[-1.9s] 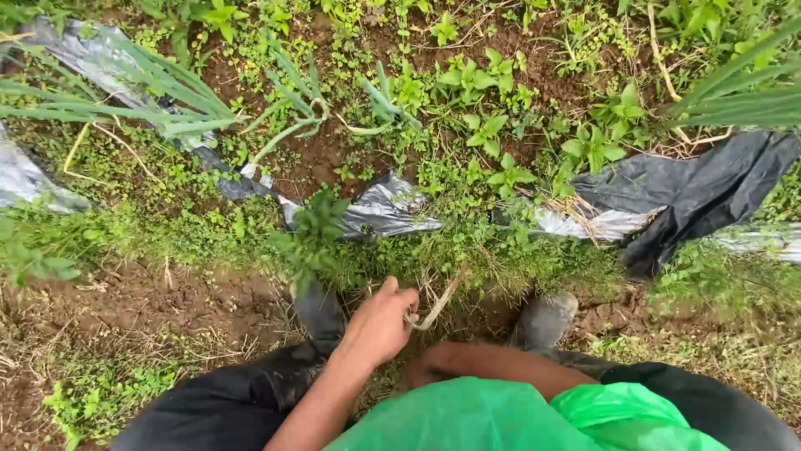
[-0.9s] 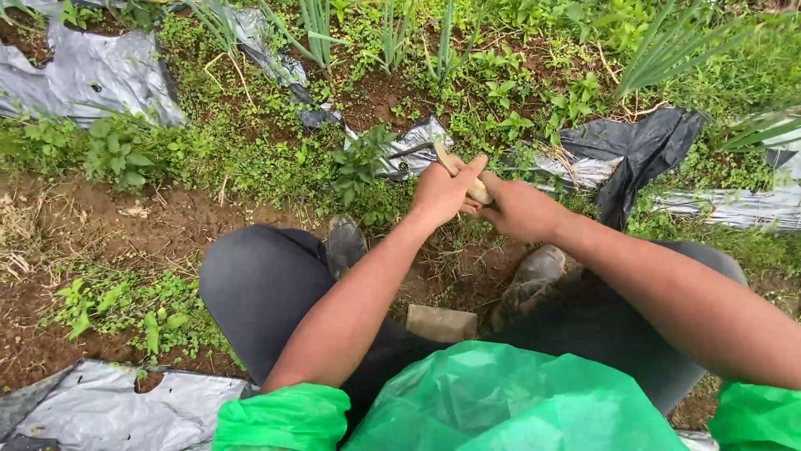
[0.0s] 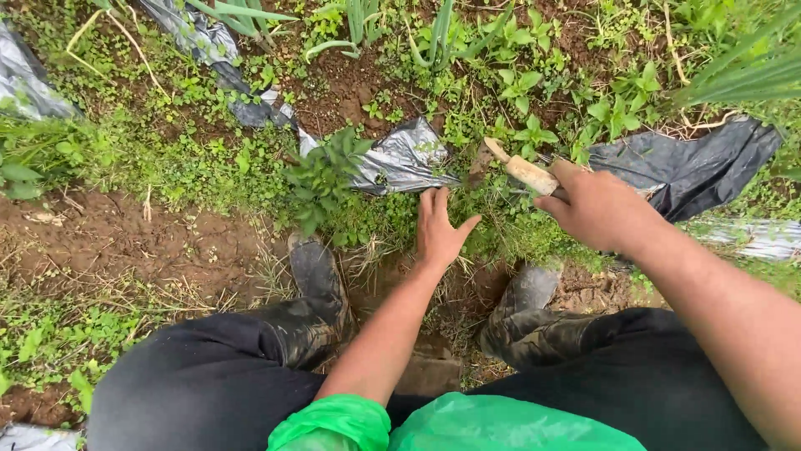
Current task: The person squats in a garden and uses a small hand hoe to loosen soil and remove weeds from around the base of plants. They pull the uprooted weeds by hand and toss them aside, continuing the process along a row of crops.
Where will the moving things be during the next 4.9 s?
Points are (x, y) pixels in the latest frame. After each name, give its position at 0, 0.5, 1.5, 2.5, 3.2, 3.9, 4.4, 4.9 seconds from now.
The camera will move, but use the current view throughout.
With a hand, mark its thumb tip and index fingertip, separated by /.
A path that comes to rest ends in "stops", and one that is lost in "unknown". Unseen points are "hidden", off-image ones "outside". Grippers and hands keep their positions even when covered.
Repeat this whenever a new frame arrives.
small hand hoe with pale wooden handle: (516, 167) (539, 182) (460, 215) (450, 207) (438, 222) (438, 200) (431, 216) (446, 220)
clump of grassy weeds: (444, 228) (452, 218) (427, 225) (425, 228) (426, 233) stops
left hand: (478, 217)/(449, 191) (460, 211)/(464, 211) (436, 230)/(433, 241) (433, 238)/(430, 243) (430, 239)/(431, 243) (432, 242)/(437, 249) stops
right hand: (539, 210)/(556, 197) (558, 234)/(572, 207) (491, 248)/(485, 227) (479, 246)/(479, 227) (477, 254)/(478, 241) (473, 237)/(475, 223) (472, 245)/(474, 233) (486, 241)/(490, 241)

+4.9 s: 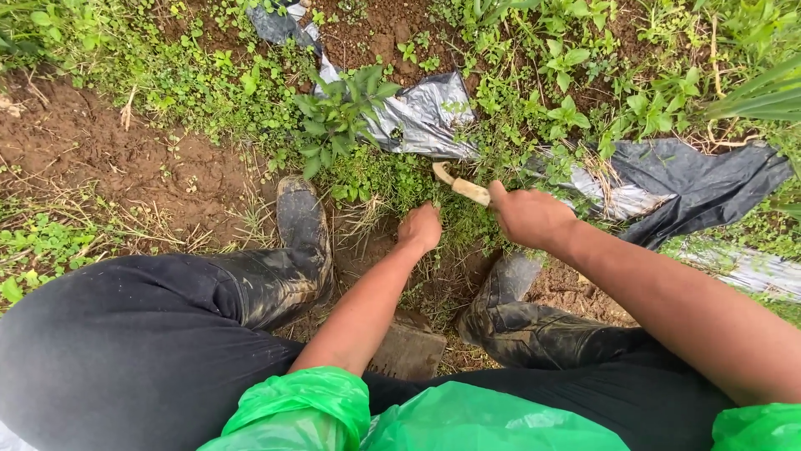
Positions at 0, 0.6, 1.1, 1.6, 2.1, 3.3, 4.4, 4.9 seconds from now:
small hand hoe with pale wooden handle: (461, 187) (445, 182) (480, 192) (477, 186) (471, 178) (432, 182) (428, 176) (440, 177)
clump of grassy weeds: (433, 203) (433, 205) (434, 209) (437, 219) (424, 226) (382, 201) (383, 191) (388, 206)
left hand: (434, 214)/(435, 220) (436, 216)/(437, 220) (441, 213)/(423, 205) (438, 232)/(438, 229) (413, 190)/(386, 186) (391, 210)/(389, 202) (405, 197)/(382, 193) (399, 215)/(405, 227)
right hand: (498, 215)/(502, 216) (479, 220)/(485, 211) (512, 225)/(515, 225) (503, 231)/(513, 220) (480, 219)/(495, 219) (447, 222)/(450, 220) (451, 210)/(460, 207) (460, 214)/(465, 211)

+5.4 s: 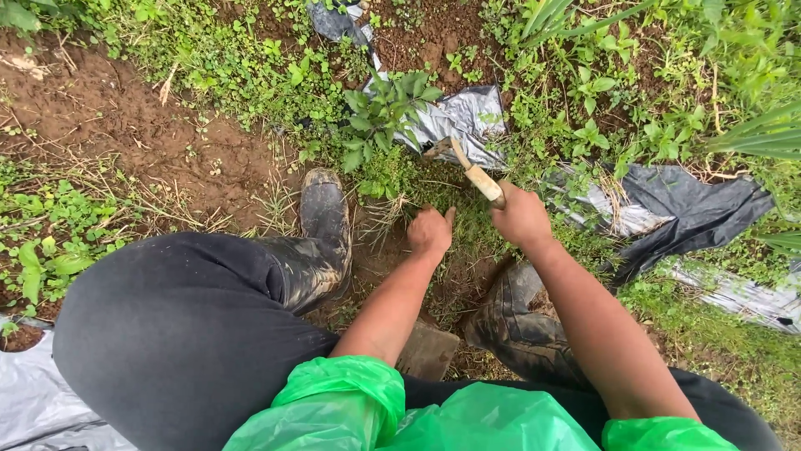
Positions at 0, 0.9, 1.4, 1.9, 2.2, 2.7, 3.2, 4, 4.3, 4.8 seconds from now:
small hand hoe with pale wooden handle: (474, 174) (461, 187) (477, 201) (478, 200) (486, 204) (490, 193) (505, 207) (478, 183) (461, 227) (454, 233)
clump of grassy weeds: (438, 210) (439, 219) (451, 226) (453, 224) (457, 223) (465, 229) (472, 241) (472, 257) stops
left hand: (457, 213)/(436, 224) (454, 225)/(447, 238) (460, 231)/(458, 243) (459, 235)/(458, 245) (458, 233)/(455, 245) (459, 235)/(455, 249) (464, 251)/(461, 266) (433, 204)/(431, 198) (403, 217)/(395, 213) (396, 227)/(394, 236)
right hand: (494, 207)/(495, 208) (487, 218)/(488, 221) (507, 227)/(505, 223) (501, 234)/(507, 230) (513, 243)/(517, 241) (513, 227)/(512, 226) (540, 237)/(537, 243) (489, 229)/(494, 223) (447, 269)/(446, 264) (443, 272)/(441, 268)

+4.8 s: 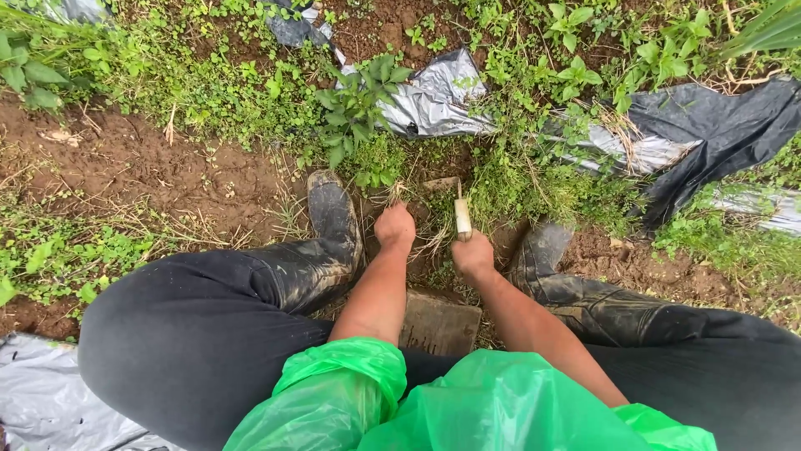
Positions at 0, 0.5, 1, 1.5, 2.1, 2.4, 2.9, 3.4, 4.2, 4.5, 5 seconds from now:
small hand hoe with pale wooden handle: (461, 205) (459, 198) (457, 205) (455, 201) (478, 192) (446, 199) (479, 191) (456, 202) (477, 197) (462, 214) (469, 195)
clump of grassy weeds: (436, 233) (436, 233) (436, 233) (436, 233) (436, 233) (436, 233) (436, 233) (436, 233) (436, 233) (436, 233) (457, 236)
left hand: (404, 211)/(406, 221) (403, 208)/(407, 223) (400, 207)/(404, 224) (398, 213)/(404, 228) (401, 218)/(404, 228) (401, 221)/(405, 229) (395, 209)/(393, 211) (398, 210)/(400, 222) (399, 226)/(403, 235) (402, 226)/(405, 235) (449, 224)/(446, 224)
right hand: (455, 246)/(454, 243) (456, 241)/(462, 235) (460, 247)/(463, 244) (455, 245)/(460, 242) (462, 233)/(468, 228) (450, 243)/(455, 237) (460, 231)/(467, 228) (453, 246)/(455, 239) (464, 239)/(468, 235) (474, 255)/(474, 254) (481, 233)/(482, 230)

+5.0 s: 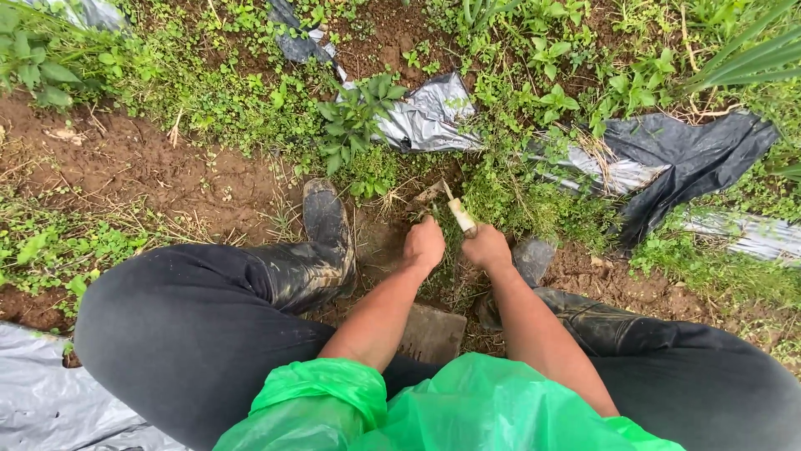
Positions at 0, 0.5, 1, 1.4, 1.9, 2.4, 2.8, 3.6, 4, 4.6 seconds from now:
small hand hoe with pale wooden handle: (456, 207) (481, 181) (491, 228) (471, 182) (470, 164) (444, 183) (445, 162) (395, 142) (401, 133) (409, 98)
dark green leafy weed plant: (357, 119) (357, 119) (357, 119) (357, 119) (357, 119) (357, 119) (357, 119) (319, 121) (312, 118) (309, 76)
clump of grassy weeds: (439, 234) (457, 238) (457, 270) (437, 265) stops
left hand: (435, 232)/(433, 233) (446, 244)/(435, 229) (447, 284)/(444, 278) (433, 236)/(427, 235) (379, 172)/(377, 168) (393, 163)/(384, 161) (364, 138)/(361, 113) (357, 126)/(341, 125) (327, 101)/(327, 105) (341, 84)/(332, 74)
right hand: (466, 243)/(467, 241) (496, 231)/(505, 221) (521, 262)/(519, 259) (493, 222)/(501, 217) (464, 211)/(475, 211) (443, 230)/(454, 227) (444, 213)/(451, 206) (392, 186)/(398, 188) (394, 176)/(396, 178) (389, 139)/(399, 146)

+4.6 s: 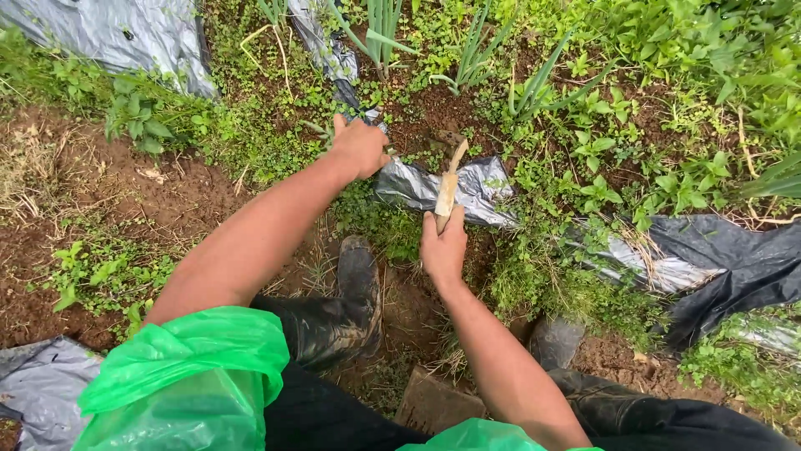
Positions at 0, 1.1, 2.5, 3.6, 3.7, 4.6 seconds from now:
small hand hoe with pale wooden handle: (449, 179) (455, 195) (409, 183) (454, 225) (458, 223) (463, 243)
dark green leafy weed plant: (360, 153) (342, 167) (379, 124) (405, 295) stops
left hand: (388, 160)/(382, 150) (370, 146)/(360, 156) (384, 104)/(386, 113) (403, 213)/(409, 201) (406, 229)/(405, 234) (408, 228)/(408, 224)
right hand: (426, 215)/(435, 221) (432, 223)/(439, 227) (400, 213)/(405, 217) (455, 262)/(461, 256) (458, 262)/(464, 254) (461, 273)/(464, 272)

